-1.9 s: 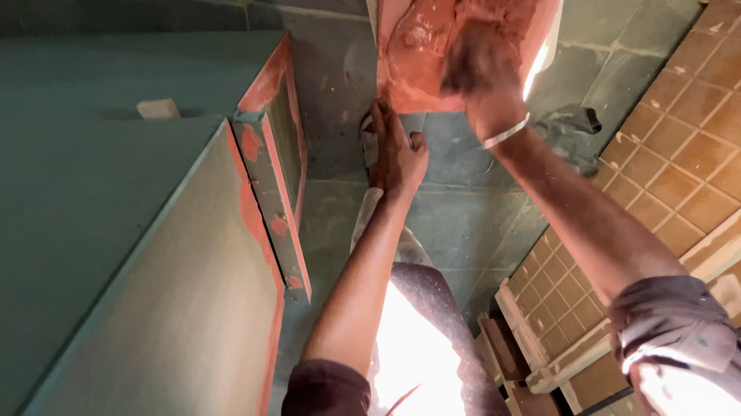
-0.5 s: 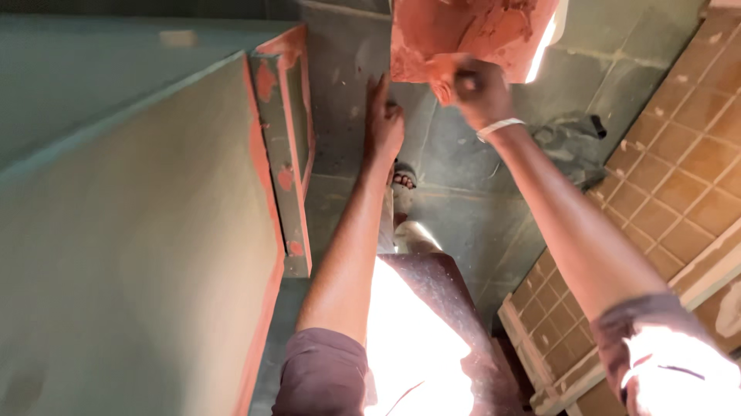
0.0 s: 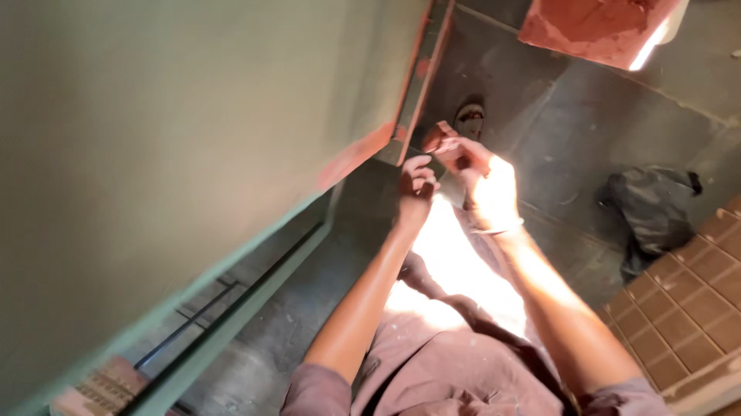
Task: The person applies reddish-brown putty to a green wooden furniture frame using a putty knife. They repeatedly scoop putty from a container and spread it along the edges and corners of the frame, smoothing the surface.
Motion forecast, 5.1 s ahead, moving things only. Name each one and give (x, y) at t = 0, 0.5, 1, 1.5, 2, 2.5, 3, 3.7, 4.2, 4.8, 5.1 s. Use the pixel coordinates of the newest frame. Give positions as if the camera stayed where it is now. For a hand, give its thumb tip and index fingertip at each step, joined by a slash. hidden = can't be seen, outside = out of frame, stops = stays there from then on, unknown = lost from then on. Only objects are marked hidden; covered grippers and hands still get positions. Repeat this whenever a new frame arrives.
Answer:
putty knife: (441, 141) (387, 162) (352, 172) (403, 141) (402, 151) (401, 148) (345, 171) (390, 142) (383, 156) (424, 131) (416, 130)
left hand: (431, 181)/(427, 163) (312, 234)/(304, 226) (381, 268)/(389, 245) (396, 185)/(451, 135) (357, 162)/(402, 101) (353, 167)/(368, 122) (285, 166)/(308, 109) (218, 149)/(265, 84) (241, 187)/(334, 137) (128, 125)/(204, 14) (203, 144)/(289, 37)
right hand: (465, 169)/(451, 145) (393, 180)/(389, 154) (341, 204)/(350, 178) (407, 140)/(399, 149) (396, 158)/(405, 124) (401, 146)/(399, 154) (357, 193)/(349, 162) (388, 144)/(385, 152) (388, 170)/(385, 128) (421, 139)/(413, 141) (421, 129)/(410, 141)

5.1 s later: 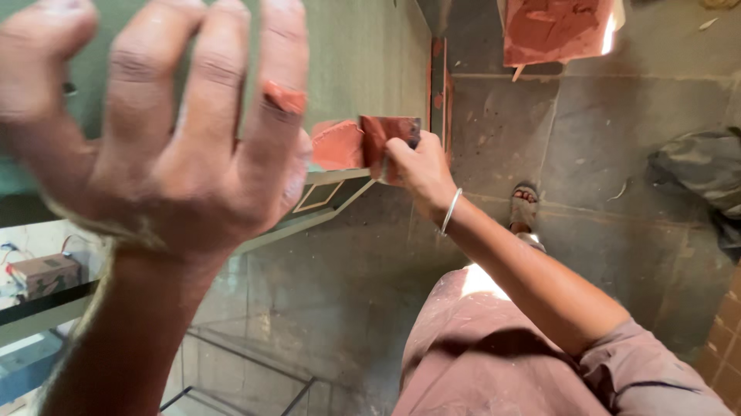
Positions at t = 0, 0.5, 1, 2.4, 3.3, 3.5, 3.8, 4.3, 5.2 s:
putty knife: (388, 141) (429, 136) (421, 160) outside outside outside outside outside outside
left hand: (207, 109)/(229, 46) (277, 133)/(314, 78) (289, 139)/(300, 88) outside outside outside outside outside outside
right hand: (392, 140)/(386, 150) (427, 141)/(418, 116) (424, 175)/(422, 158) outside outside outside outside outside outside

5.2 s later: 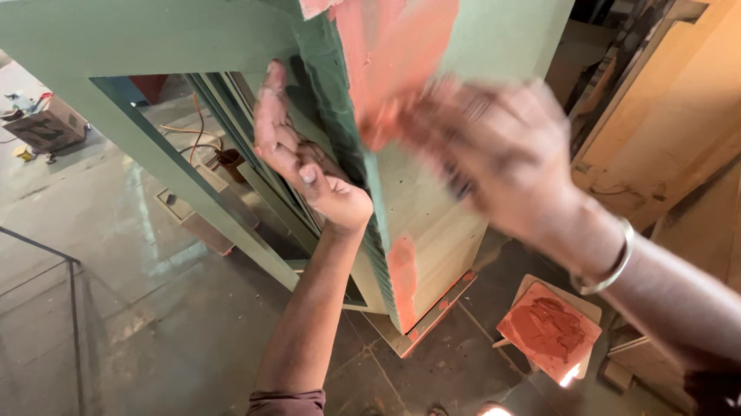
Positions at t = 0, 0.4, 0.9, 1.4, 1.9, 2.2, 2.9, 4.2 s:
putty knife: (408, 129) (388, 170) (419, 152) (423, 115) (426, 91) (407, 206) (402, 166) (378, 211)
left hand: (297, 164)/(267, 92) (305, 165)/(283, 87) (317, 162)/(297, 83) (300, 158)/(318, 78) (331, 177)/(338, 103) (295, 171)/(338, 100) (295, 176)/(315, 127) (278, 193)/(308, 140)
right hand: (414, 145)/(398, 115) (385, 180)/(369, 149) (414, 181)/(404, 165) (442, 142)/(424, 111) (448, 104)/(428, 67) (400, 212)/(390, 192) (404, 182)/(388, 169) (369, 215)/(371, 196)

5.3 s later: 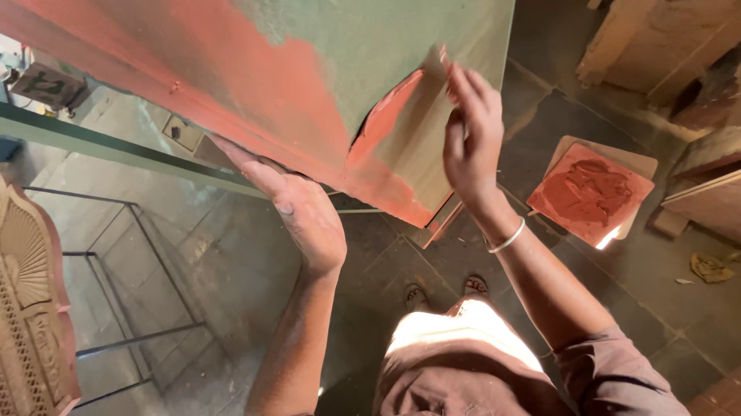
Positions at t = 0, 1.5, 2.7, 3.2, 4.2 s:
putty knife: (446, 72) (455, 100) (574, 19) (577, 4) outside
left hand: (278, 205)/(220, 137) (426, 166)/(429, 34) outside outside outside
right hand: (462, 114)/(451, 63) (480, 134)/(467, 94) (563, 43)/(575, 1) (577, 59)/outside (560, 47)/outside

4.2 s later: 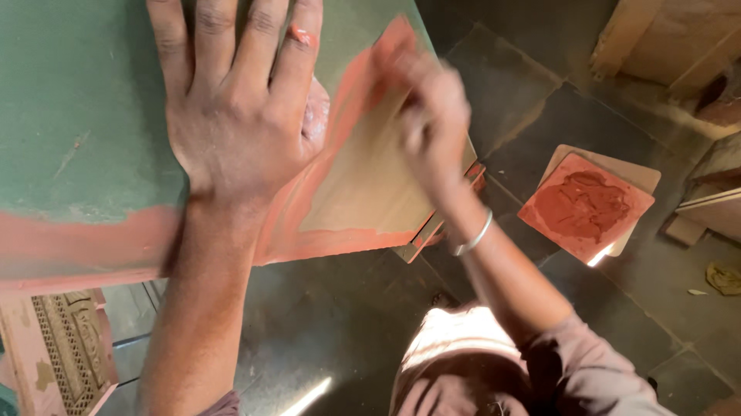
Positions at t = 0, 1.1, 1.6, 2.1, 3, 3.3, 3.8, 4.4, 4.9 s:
putty knife: (399, 52) (375, 93) (392, 59) (319, 232) (612, 285) (600, 252) (568, 257) (617, 292) (581, 312)
square board holding red putty: (586, 207) (586, 207) (586, 207) (586, 207) (586, 207) (586, 207) (629, 166) (641, 173) (618, 195)
left hand: (274, 82)/(294, 6) (267, 80)/(283, 42) (255, 81)/(275, 31) (286, 107)/(313, 64) (532, 235)/(539, 211) (528, 238)/(528, 202) (523, 241)/(529, 200) (538, 250)/(537, 210) (528, 259)/(509, 226)
right hand: (407, 109)/(389, 69) (398, 131)/(377, 91) (418, 106)/(396, 62) (347, 245)/(328, 219) (626, 280)/(622, 277) (598, 266)/(600, 247) (562, 276)/(562, 269) (626, 297)/(623, 293) (595, 318)/(591, 319)

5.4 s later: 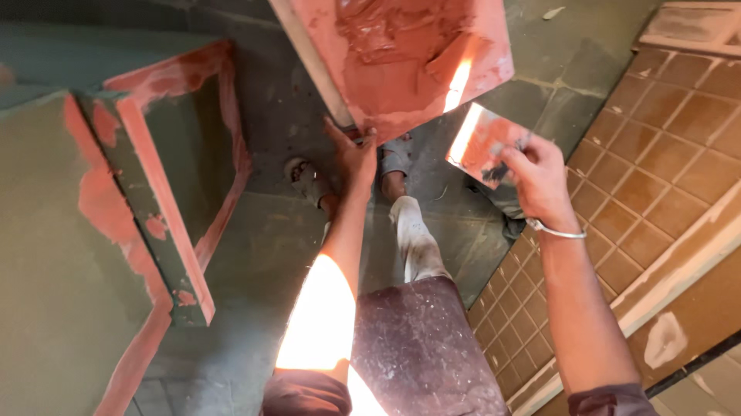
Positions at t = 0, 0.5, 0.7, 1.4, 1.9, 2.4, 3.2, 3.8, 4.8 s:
putty knife: (486, 144) (388, 112) (362, 85) (368, 80) (390, 79) (285, 182) outside outside outside
square board holding red putty: (405, 55) (416, 48) (416, 45) (428, 46) (413, 47) (403, 54) stops
left hand: (372, 129)/(322, 116) (369, 134)/(368, 132) (370, 133)/(370, 136) (375, 132)/(373, 137) (377, 135)/(371, 137) (323, 196)/(327, 179) (115, 402)/(150, 357) outside/(126, 375) outside/(144, 373)
right hand: (505, 144)/(499, 137) (379, 116)/(374, 101) (376, 103)/(375, 89) (368, 106)/(373, 82) (373, 109)/(370, 88) (313, 193)/(298, 183) outside outside outside

